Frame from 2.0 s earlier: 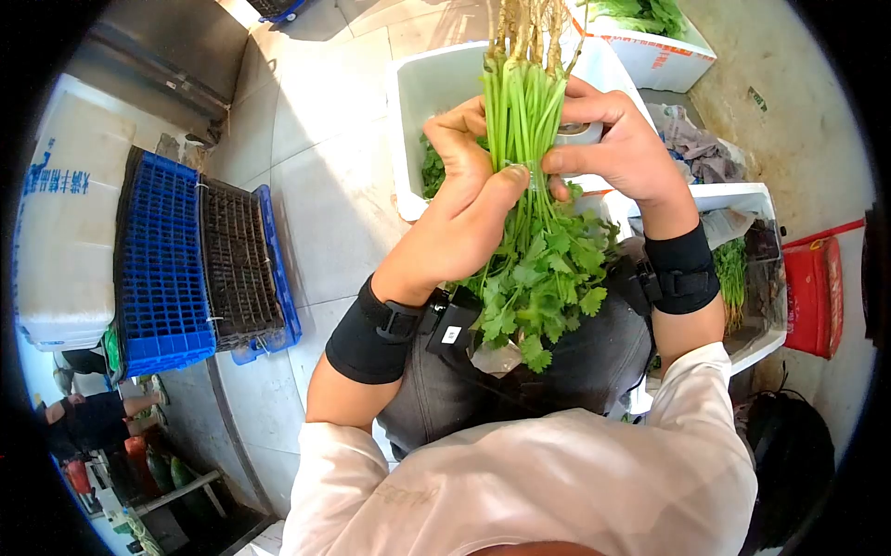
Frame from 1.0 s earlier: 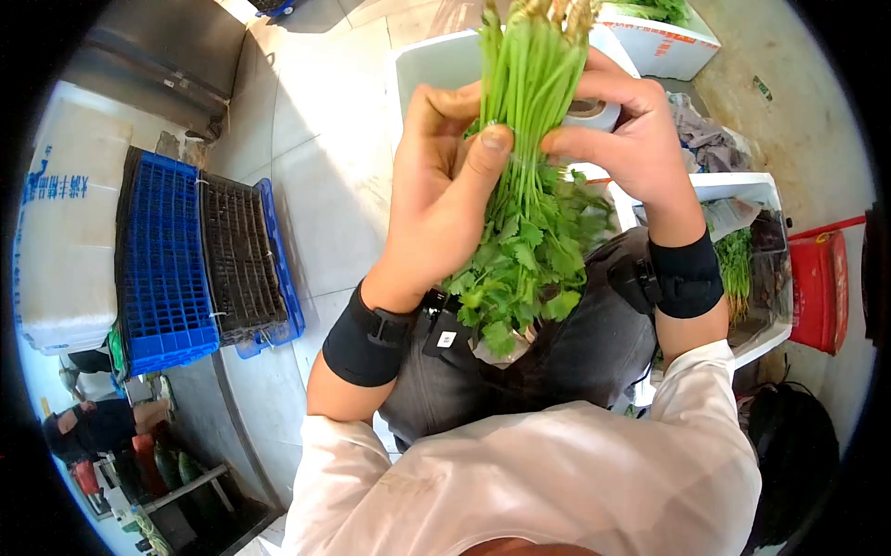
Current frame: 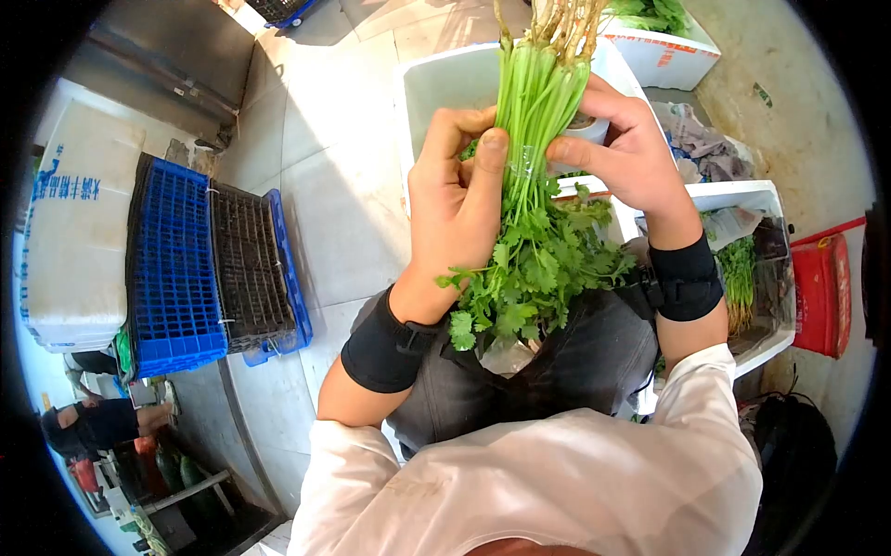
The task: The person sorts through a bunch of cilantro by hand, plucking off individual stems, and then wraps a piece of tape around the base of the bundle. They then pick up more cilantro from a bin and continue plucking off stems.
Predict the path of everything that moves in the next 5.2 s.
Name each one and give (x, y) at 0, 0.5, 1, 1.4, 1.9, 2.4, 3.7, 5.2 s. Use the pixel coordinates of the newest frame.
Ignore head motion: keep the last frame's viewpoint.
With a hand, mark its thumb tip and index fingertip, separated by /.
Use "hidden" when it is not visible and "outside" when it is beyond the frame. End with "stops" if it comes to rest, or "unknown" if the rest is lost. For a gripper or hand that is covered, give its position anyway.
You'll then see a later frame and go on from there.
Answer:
cilantro bunch: (529, 188) (523, 190) (533, 180) (518, 182) (515, 188) (518, 198) (519, 205) (524, 195)
roll of clear tape: (585, 131) (583, 127) (590, 121) (557, 132) (565, 124) (562, 122) (558, 116) (557, 112)
left hand: (501, 127)/(493, 111) (488, 128)/(482, 126) (504, 148)/(508, 115) (515, 163)/(494, 129) (504, 153)/(488, 123) (516, 168)/(501, 131) (490, 157)/(511, 126) (514, 183)/(510, 124)
right hand: (549, 149)/(532, 103) (541, 142)/(529, 92) (551, 130)/(547, 83) (514, 146)/(522, 99) (530, 148)/(536, 108) (541, 157)/(542, 109) (547, 150)/(552, 110) (538, 166)/(550, 111)

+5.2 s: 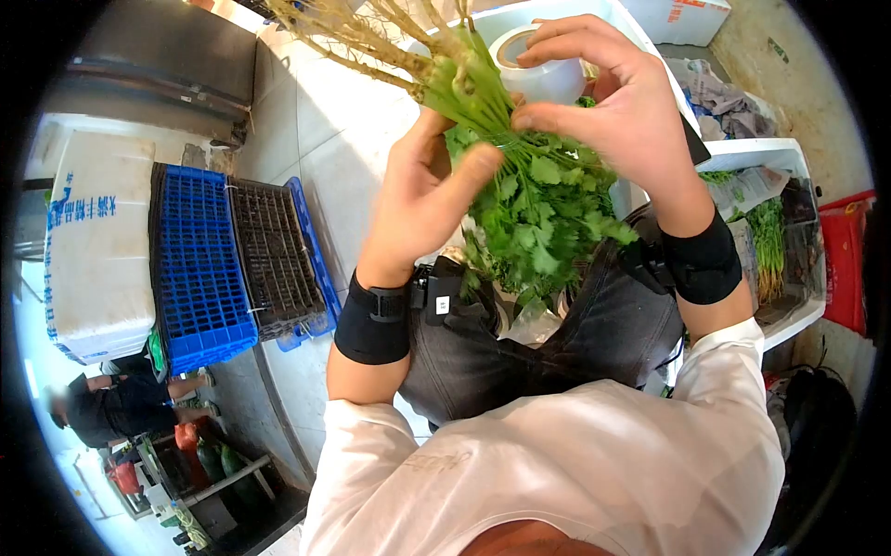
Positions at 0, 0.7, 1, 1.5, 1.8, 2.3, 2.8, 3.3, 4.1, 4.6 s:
cilantro bunch: (515, 156) (508, 156) (509, 153) (514, 156) (515, 151) (520, 149) (515, 133) (508, 142) (514, 146) (517, 151)
left hand: (504, 144)/(493, 83) (498, 141)/(476, 69) (495, 131)/(472, 68) (495, 135)/(481, 71) (491, 131)/(478, 74) (508, 131)/(490, 70) (495, 118)/(464, 62) (508, 123)/(476, 73) (502, 122)/(489, 81) (499, 123)/(474, 66)
right hand: (525, 123)/(530, 63) (533, 114)/(538, 59) (539, 116)/(549, 52) (535, 112)/(541, 53) (532, 111)/(551, 54) (527, 107)/(556, 63) (526, 97)/(552, 53) (511, 105)/(537, 63) (519, 93)/(543, 56) (521, 100)/(552, 61)

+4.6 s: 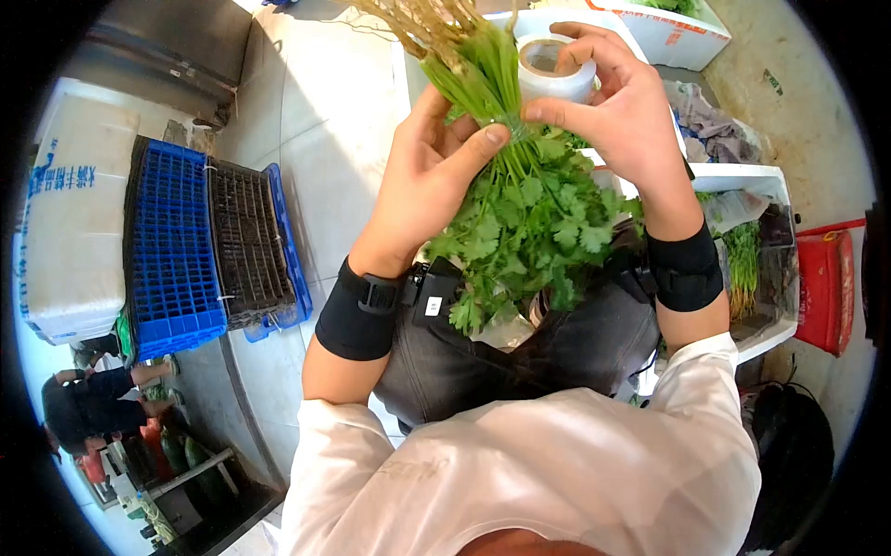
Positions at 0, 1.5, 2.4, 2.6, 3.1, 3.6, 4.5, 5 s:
cilantro bunch: (518, 156) (501, 148) (513, 146) (519, 153) (518, 159) (517, 154) (513, 161) (509, 164)
roll of clear tape: (555, 69) (546, 73) (558, 66) (563, 73) (568, 78) (564, 87) (564, 74) (553, 76)
left hand: (506, 126)/(485, 67) (499, 129)/(482, 72) (508, 129)/(495, 76) (502, 130)/(490, 75) (511, 123)/(494, 71) (510, 129)/(488, 79) (518, 128)/(504, 80) (519, 123)/(502, 74)
right hand: (528, 106)/(562, 72) (518, 116)/(550, 75) (529, 97)/(551, 67) (533, 102)/(552, 68) (540, 107)/(547, 63) (532, 104)/(542, 63) (531, 108)/(555, 70) (537, 104)/(549, 74)

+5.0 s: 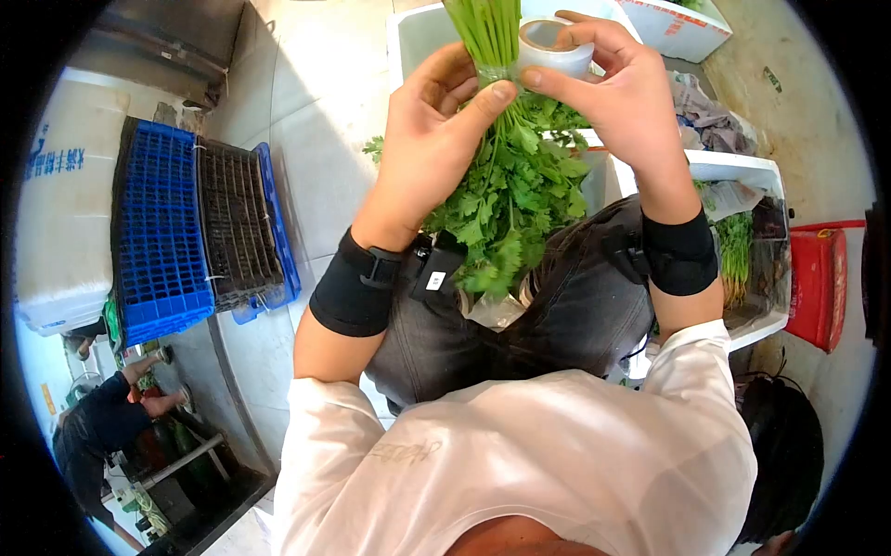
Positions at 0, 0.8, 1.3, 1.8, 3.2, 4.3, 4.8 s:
cilantro bunch: (507, 132) (465, 106) (436, 62) (468, 57) (591, 91) hidden hidden
roll of clear tape: (554, 49) (613, 34) (643, 51) hidden (819, 93) (641, 136) (640, 137)
left hand: (519, 90)/(502, 43) (455, 60)/(450, 11) (419, 13)/(427, 6) (472, 39)/(458, 40) (579, 81)/(571, 77) (511, 90)/(521, 79) (491, 65)/(504, 57)
right hand: (537, 75)/(550, 46) (604, 31)/(615, 9) (654, 48)/(626, 16) unknown

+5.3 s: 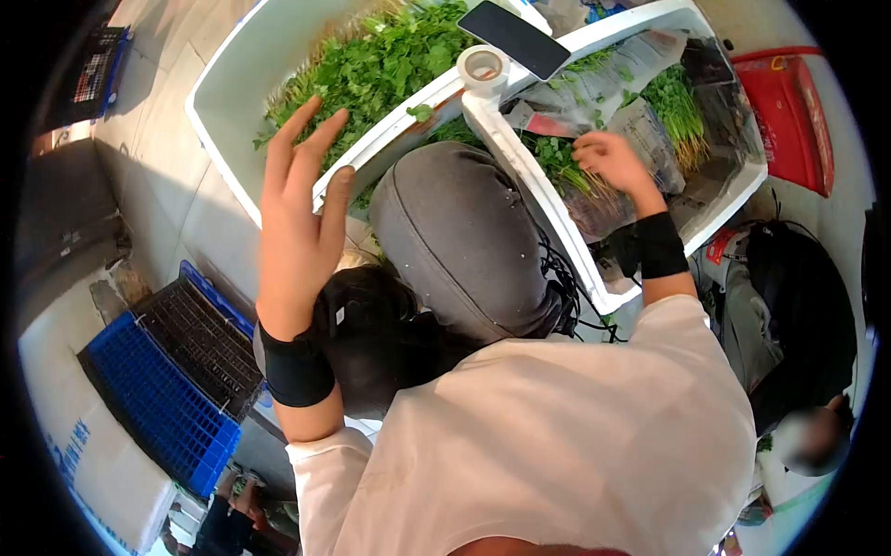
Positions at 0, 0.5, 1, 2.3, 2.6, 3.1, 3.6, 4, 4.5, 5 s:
single cilantro stalk with long root: hidden hidden hidden hidden (586, 170) (624, 159) (643, 159) (467, 88) (385, 85) (420, 98)
left hand: (335, 153)/(339, 108) (370, 144)/(380, 110) (368, 154)/(383, 126) (543, 169)/(561, 148) (518, 124)/(543, 106) (528, 146)/(555, 124) (593, 181)/(640, 136) (450, 83)/(445, 27) (348, 88)/(352, 45) (394, 103)/(397, 55)
right hand: (583, 145)/(581, 133) (574, 195)/(576, 188) (559, 190)/(571, 186) (587, 174)/(590, 170) (595, 169)/(599, 169) (661, 173)/(665, 163) (700, 164)/(697, 147) (610, 78)/(592, 8) (444, 119)/(432, 71) (458, 117)/(440, 61)

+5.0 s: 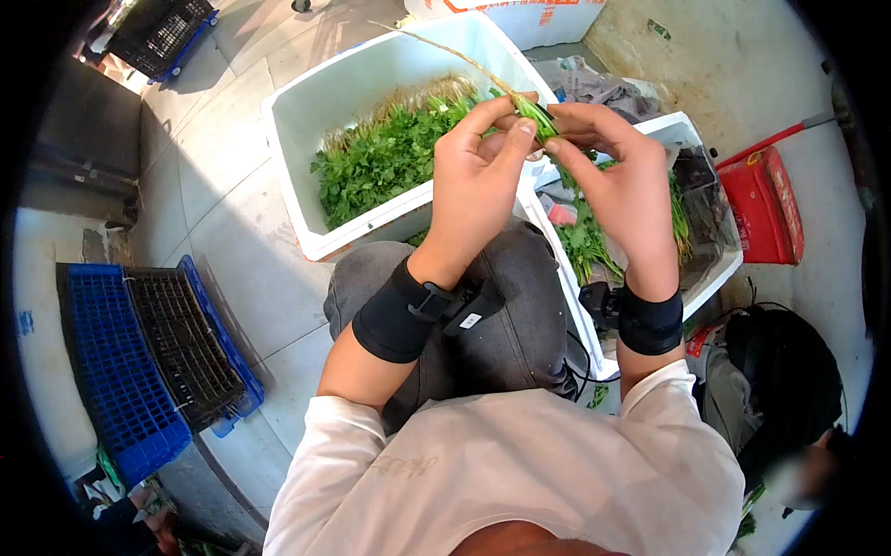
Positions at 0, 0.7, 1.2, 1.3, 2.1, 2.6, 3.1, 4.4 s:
single cilantro stalk with long root: (540, 125) (552, 146) (547, 153) (547, 150) (537, 177) (513, 184) (524, 191) (486, 135)
left hand: (528, 122)/(531, 101) (538, 128)/(535, 113) (538, 139)/(525, 114) (538, 140)/(529, 116) (522, 139)/(534, 128) (497, 151)/(510, 139) (507, 156)/(516, 140) (443, 117)/(454, 98)
right hand: (558, 141)/(558, 108) (576, 147)/(567, 125) (564, 148)/(564, 130) (565, 151)/(564, 133) (553, 167)/(547, 145) (523, 162)/(516, 138) (529, 165)/(522, 144) (597, 189)/(584, 157)

